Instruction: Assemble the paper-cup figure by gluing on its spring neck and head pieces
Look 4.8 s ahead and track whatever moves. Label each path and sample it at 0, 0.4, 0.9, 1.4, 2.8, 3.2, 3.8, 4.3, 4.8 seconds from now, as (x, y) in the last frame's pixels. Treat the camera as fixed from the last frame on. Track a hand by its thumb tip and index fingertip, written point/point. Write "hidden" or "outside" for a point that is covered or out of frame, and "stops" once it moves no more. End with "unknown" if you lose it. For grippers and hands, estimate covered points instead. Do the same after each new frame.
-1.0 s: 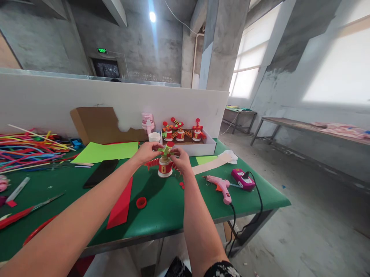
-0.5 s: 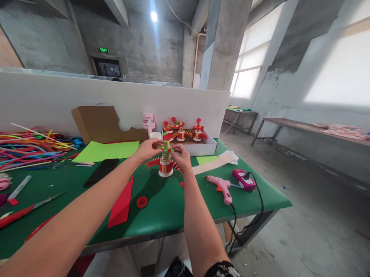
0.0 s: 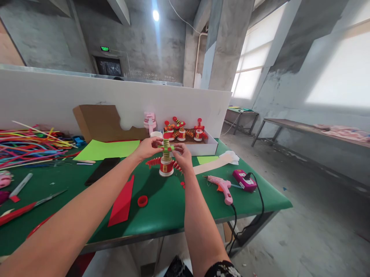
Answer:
left hand: (165, 149)/(164, 142) (161, 146)/(159, 139) (152, 204)/(161, 198) (153, 212)/(164, 204) stops
right hand: (172, 150)/(174, 147) (178, 147)/(179, 145) (182, 148)/(181, 148) (166, 158)/(170, 158) (194, 170)/(193, 172) (238, 192)/(236, 194) unknown

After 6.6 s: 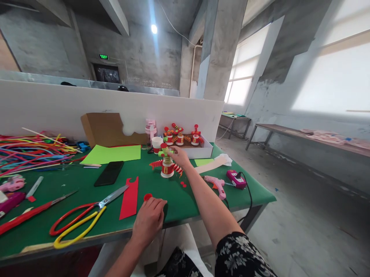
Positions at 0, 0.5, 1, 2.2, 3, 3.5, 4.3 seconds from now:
left hand: (159, 206)/(167, 203) (158, 204)/(167, 198) (160, 145)/(158, 140) (175, 150)/(172, 148) (173, 150)/(171, 145) (171, 147)/(168, 139) (136, 165)/(134, 156)
right hand: (167, 153)/(167, 147) (171, 150)/(169, 149) (171, 152)/(170, 151) (168, 156)/(169, 151) (168, 156)/(170, 148) (167, 155)/(171, 148) (185, 152)/(178, 153)

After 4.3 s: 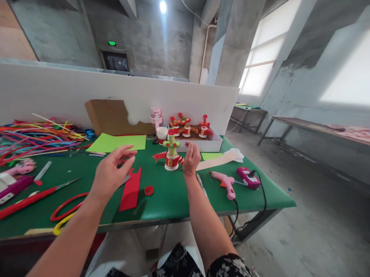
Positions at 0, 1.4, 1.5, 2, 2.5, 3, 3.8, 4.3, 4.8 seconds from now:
left hand: (136, 157)/(134, 147) (149, 189)/(150, 185) (150, 188)/(151, 183) (150, 189)/(149, 185) (151, 190)/(152, 183) (152, 189)/(151, 183) (151, 189)/(151, 183) (153, 188)/(153, 183) (153, 189)/(154, 183)
right hand: (191, 146)/(183, 146) (142, 182)/(148, 190) (142, 183)/(146, 190) (142, 183)/(150, 192) (145, 180)/(152, 190) (146, 180)/(153, 190) (145, 181)/(153, 192) (172, 144)/(176, 137) (169, 145)/(170, 145)

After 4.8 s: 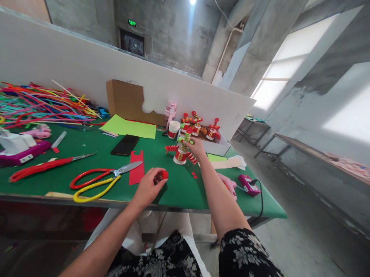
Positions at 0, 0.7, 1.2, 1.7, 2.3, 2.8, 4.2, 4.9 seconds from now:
right hand: (182, 141)/(183, 140) (182, 144)/(183, 145) (182, 144)/(183, 144) (182, 144)/(183, 145) (182, 144)/(183, 146) (182, 143)/(183, 144) (187, 137)/(186, 139) (184, 137)/(187, 128)

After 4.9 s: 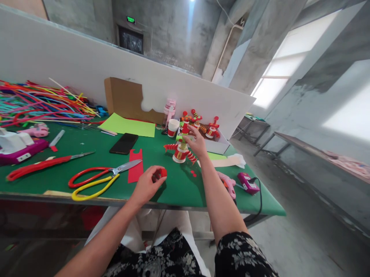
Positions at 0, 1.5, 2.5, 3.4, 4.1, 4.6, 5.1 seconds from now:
red bottle cap: (163, 172) (163, 172) (161, 175) (163, 174) (122, 169) (102, 168) (142, 162)
red paper strip: (135, 167) (135, 167) (135, 167) (135, 167) (135, 167) (146, 168) (150, 179)
white pen: hidden hidden (204, 184) (192, 178) stops
left hand: (166, 176)/(165, 171) (166, 175)/(165, 170) (167, 177)/(161, 173) (165, 180)/(164, 173) (130, 170)/(126, 166) (108, 168)/(101, 166) (146, 163)/(140, 160)
right hand: (183, 135)/(186, 127) (198, 141)/(191, 144) (207, 193)/(208, 191) (162, 177)/(166, 172) (150, 180)/(150, 178) (134, 199)/(143, 177) (170, 175)/(167, 173)

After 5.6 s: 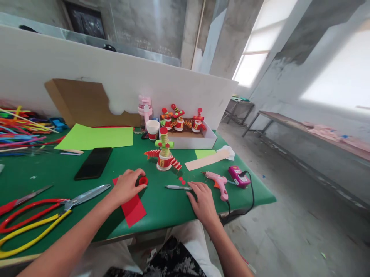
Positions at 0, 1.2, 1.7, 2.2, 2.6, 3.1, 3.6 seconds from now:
paper-cup figure with green spring neck: (165, 154) (166, 153) (169, 145) (159, 156) (156, 158) (153, 160) (153, 160)
red bottle cap: (143, 181) (143, 181) (144, 180) (152, 176) hidden hidden hidden
left hand: (147, 182)/(146, 177) (135, 156)/(140, 154) (139, 182)/(145, 172) (149, 181)/(149, 172) (128, 172)/(139, 167) (128, 169)/(133, 167) (129, 168)/(135, 166)
right hand: (189, 191)/(186, 183) (161, 159)/(166, 153) (163, 150)/(167, 145) (151, 161)/(158, 153) (148, 167)/(155, 158) (146, 169)/(154, 159) (145, 169)/(152, 160)

